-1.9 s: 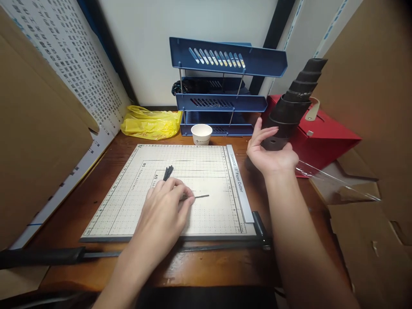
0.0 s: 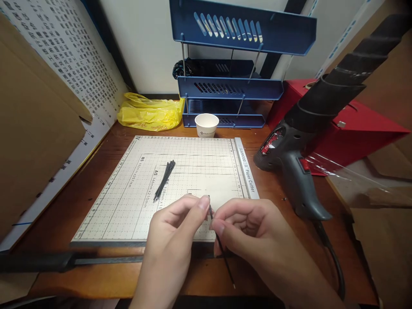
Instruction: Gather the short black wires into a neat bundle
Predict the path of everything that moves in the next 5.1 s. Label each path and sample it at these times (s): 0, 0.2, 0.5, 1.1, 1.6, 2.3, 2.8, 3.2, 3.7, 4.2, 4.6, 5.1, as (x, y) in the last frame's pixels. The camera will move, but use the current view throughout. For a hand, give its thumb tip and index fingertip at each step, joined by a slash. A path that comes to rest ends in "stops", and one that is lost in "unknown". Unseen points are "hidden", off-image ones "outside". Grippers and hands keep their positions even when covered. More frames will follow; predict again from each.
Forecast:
bundle of short black wires: (164, 180) (164, 180) (164, 180) (164, 180) (164, 180) (164, 181) (203, 211) stops
short black wire: (220, 243) (222, 244) (221, 233) (221, 237) (218, 230) (224, 193) (214, 206) (215, 210) (217, 215) (218, 214) hidden hidden
left hand: (209, 198)/(208, 224) (206, 197)/(206, 223) (210, 202)/(211, 220) (213, 205)/(217, 215) (213, 208)/(215, 210) (163, 183)/(161, 188) (202, 213)/(198, 221) (200, 205)/(196, 207) (202, 206)/(195, 205) (204, 205)/(194, 204) (206, 211)/(193, 206) (199, 209)/(194, 207)
right hand: (204, 236)/(209, 235) (205, 234)/(209, 236) (208, 227)/(212, 233) (209, 232)/(213, 238) (212, 234)/(205, 234) (229, 185)/(232, 197) (217, 195)/(224, 208) (215, 199)/(226, 212) (215, 198)/(219, 206) (216, 197)/(221, 207) (214, 193)/(211, 188) (211, 192)/(208, 198)

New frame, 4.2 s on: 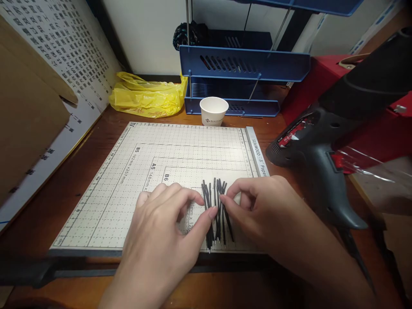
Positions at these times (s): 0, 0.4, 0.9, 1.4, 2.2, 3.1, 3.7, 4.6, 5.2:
short black wire: hidden hidden hidden hidden hidden (200, 201) (200, 202) (204, 215) hidden
left hand: (211, 207)/(199, 205) (214, 214)/(198, 207) (206, 212)/(200, 208) (202, 211)/(199, 207) (206, 208)/(209, 205) (199, 206)/(205, 203) (198, 206)/(198, 211) (206, 208)/(195, 217) (211, 212)/(193, 215)
right hand: (227, 198)/(232, 210) (224, 193)/(220, 186) (220, 192)/(216, 199) (218, 192)/(215, 201) (210, 187)/(205, 178) (205, 190)/(199, 186) (214, 196)/(209, 203) (229, 201)/(243, 216) (231, 200)/(239, 217)

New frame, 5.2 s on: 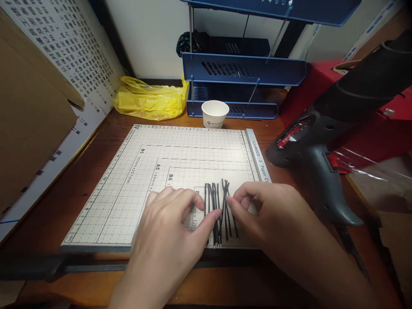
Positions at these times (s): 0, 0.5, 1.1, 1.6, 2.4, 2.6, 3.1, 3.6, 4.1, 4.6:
right hand: (233, 199)/(241, 214) (233, 199)/(236, 214) (233, 196)/(237, 208) (232, 200)/(232, 211) (231, 193)/(221, 191) (231, 192)/(219, 183) (230, 191)/(219, 192) (227, 198)/(232, 202) (227, 200)/(228, 195) (225, 199)/(218, 190)

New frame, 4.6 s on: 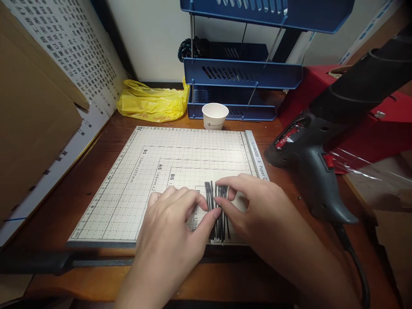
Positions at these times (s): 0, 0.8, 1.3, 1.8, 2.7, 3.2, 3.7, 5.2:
left hand: (213, 208)/(202, 213) (213, 211)/(203, 207) (213, 211)/(201, 207) (213, 211)/(199, 212) (213, 210)/(203, 206) (212, 208)/(202, 206) (216, 211)/(199, 210) (223, 214)/(203, 218)
right hand: (224, 198)/(218, 189) (221, 197)/(215, 187) (233, 192)/(220, 192) (233, 192)/(221, 197) (231, 205)/(227, 201) (231, 209)/(236, 223) (238, 191)/(227, 185) (220, 180)/(249, 143)

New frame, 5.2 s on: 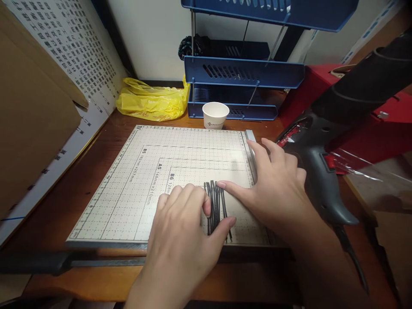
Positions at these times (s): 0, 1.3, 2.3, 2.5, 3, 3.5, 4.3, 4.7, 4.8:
left hand: (222, 214)/(203, 218) (221, 215)/(201, 220) (210, 211)/(202, 216) (211, 212)/(203, 216) (212, 219)/(203, 222) (208, 236)/(196, 229) (208, 233)/(199, 230) (201, 214)/(205, 208) (202, 214)/(206, 208)
right hand: (220, 180)/(249, 143) (225, 173)/(245, 146) (228, 199)/(227, 208) (229, 201)/(228, 206) (227, 202)/(228, 211) (226, 223)/(247, 236) (230, 224)/(243, 234) (230, 211)/(231, 220) (230, 210)/(232, 216)

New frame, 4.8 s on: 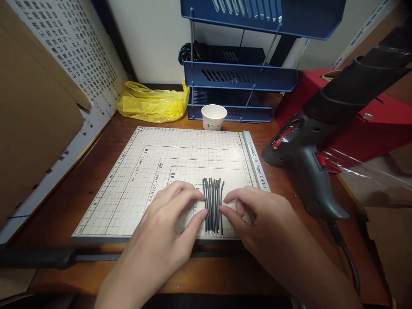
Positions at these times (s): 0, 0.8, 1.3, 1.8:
left hand: (202, 210)/(205, 204) (208, 202)/(205, 205) (207, 206)/(204, 207) (210, 208)/(204, 210)
right hand: (228, 206)/(230, 212) (234, 193)/(227, 189) (228, 203)/(231, 213) (229, 203)/(232, 213)

